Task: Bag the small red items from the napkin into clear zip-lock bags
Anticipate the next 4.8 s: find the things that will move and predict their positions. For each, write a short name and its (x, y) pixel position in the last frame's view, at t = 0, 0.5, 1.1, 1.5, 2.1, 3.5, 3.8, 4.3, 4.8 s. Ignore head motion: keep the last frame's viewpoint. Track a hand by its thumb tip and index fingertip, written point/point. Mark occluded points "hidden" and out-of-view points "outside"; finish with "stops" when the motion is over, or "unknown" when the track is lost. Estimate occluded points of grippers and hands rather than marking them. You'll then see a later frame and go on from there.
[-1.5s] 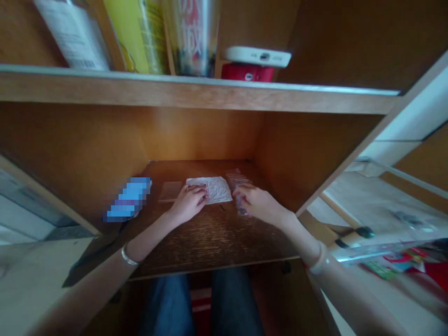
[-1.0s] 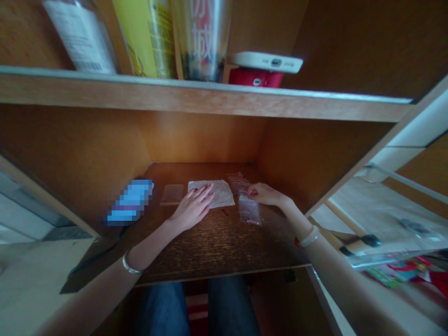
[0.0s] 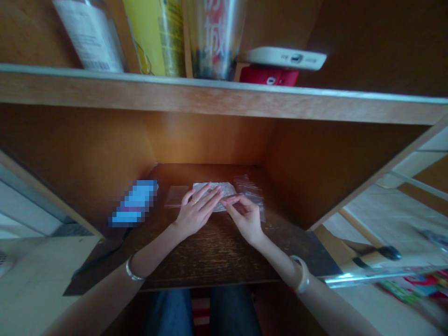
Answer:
left hand: (214, 205)/(224, 192) (215, 207)/(223, 199) (216, 207)/(220, 205) (215, 208)/(221, 205) (216, 207)/(224, 204) (218, 209)/(218, 212) (217, 209)/(220, 210) (216, 205)/(215, 209) (215, 205)/(214, 208)
right hand: (224, 203)/(224, 204) (225, 208)/(220, 207) (225, 208)/(222, 208) (224, 208)/(220, 210) (225, 209)/(220, 210) (222, 212)/(224, 219) (224, 208)/(223, 214) (223, 207)/(220, 213) (222, 208)/(219, 212)

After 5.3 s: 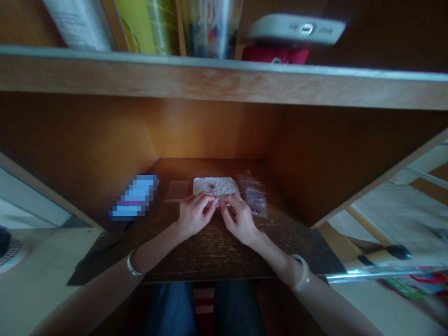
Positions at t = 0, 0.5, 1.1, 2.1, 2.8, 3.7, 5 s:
clear zip-lock bag: (218, 197) (218, 196) (218, 196) (219, 195) (226, 196) (228, 195) (231, 188)
left hand: (214, 201)/(215, 203) (213, 201)/(214, 202) (212, 197)/(213, 195) (215, 198)/(216, 188) (220, 203)/(220, 203) (219, 202)/(223, 193) (218, 204)/(222, 197)
right hand: (222, 204)/(218, 208) (222, 205)/(219, 209) (222, 205)/(221, 211) (226, 191)/(221, 196) (234, 187)/(229, 195) (228, 192)/(224, 192) (226, 196)/(238, 182)

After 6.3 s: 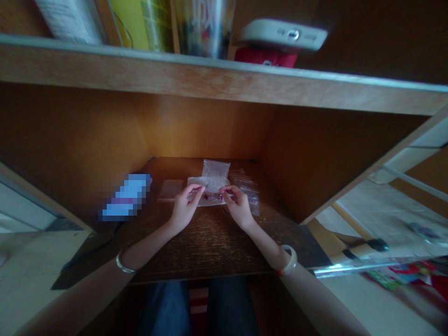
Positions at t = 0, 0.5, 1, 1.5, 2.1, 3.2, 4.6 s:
left hand: (204, 189)/(205, 189) (202, 188)/(202, 190) (202, 189)/(202, 190) (202, 189)/(203, 190) (205, 191)/(206, 193) (209, 196)/(210, 197) (210, 195)/(211, 196)
right hand: (222, 190)/(221, 192) (223, 190)/(222, 192) (222, 189)/(222, 191) (222, 189)/(222, 192) (220, 192)/(218, 195) (216, 196)/(215, 197) (216, 197)/(215, 197)

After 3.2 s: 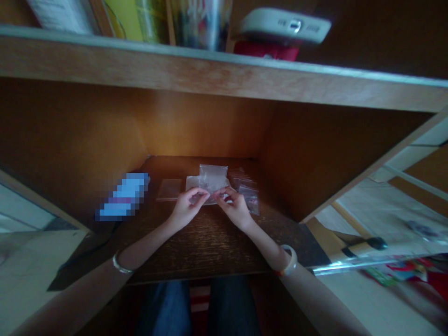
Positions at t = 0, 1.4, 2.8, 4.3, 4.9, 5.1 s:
clear zip-lock bag: (213, 178) (213, 178) (211, 176) (168, 191) stops
left hand: (208, 195)/(209, 196) (208, 194)/(210, 195) (209, 196)/(209, 196) (160, 196)/(156, 203) stops
right hand: (215, 196)/(213, 197) (214, 196)/(214, 197) (216, 195)/(213, 197) (177, 204)/(172, 203) stops

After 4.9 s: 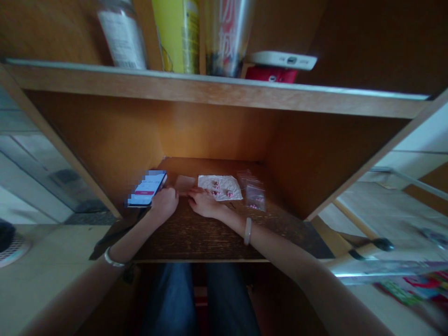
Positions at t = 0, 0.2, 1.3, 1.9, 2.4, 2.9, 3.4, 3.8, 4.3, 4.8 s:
clear zip-lock bag: (255, 198) (255, 198) (253, 195) (226, 170) (223, 181) (225, 179) (221, 181) stops
left hand: (175, 192)/(171, 195) (174, 191)/(171, 195) (228, 192)/(229, 185) (223, 178)/(224, 168) (216, 182)/(221, 175) (217, 184)/(221, 176) (217, 183)/(219, 181) (216, 182)/(217, 181) stops
right hand: (190, 200)/(183, 195) (190, 199)/(184, 196) (257, 191)/(259, 195) (225, 167)/(226, 170) (222, 178)/(216, 183) (223, 179)/(222, 182) (221, 180)/(220, 183) (221, 181)/(219, 184) stops

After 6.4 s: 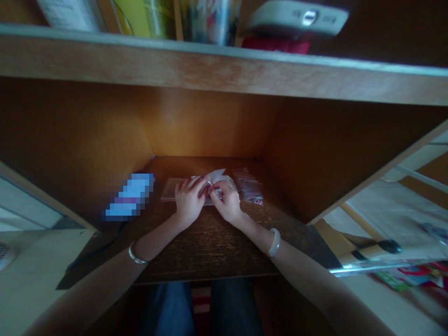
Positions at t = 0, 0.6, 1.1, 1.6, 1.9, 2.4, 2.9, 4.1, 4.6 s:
left hand: (206, 186)/(210, 178) (208, 188)/(211, 176) (212, 189)/(213, 180) (211, 188)/(214, 179) (214, 191)/(218, 181) (211, 190)/(215, 179) (209, 188)/(211, 187) (205, 190)/(207, 182) (204, 184)/(207, 183)
right hand: (212, 189)/(211, 192) (214, 178)/(211, 178) (214, 178)/(211, 179) (227, 168)/(221, 176) (227, 170)/(225, 177) (224, 170)/(222, 174) (215, 179)/(215, 179) (211, 192)/(223, 164) (215, 182)/(213, 181)

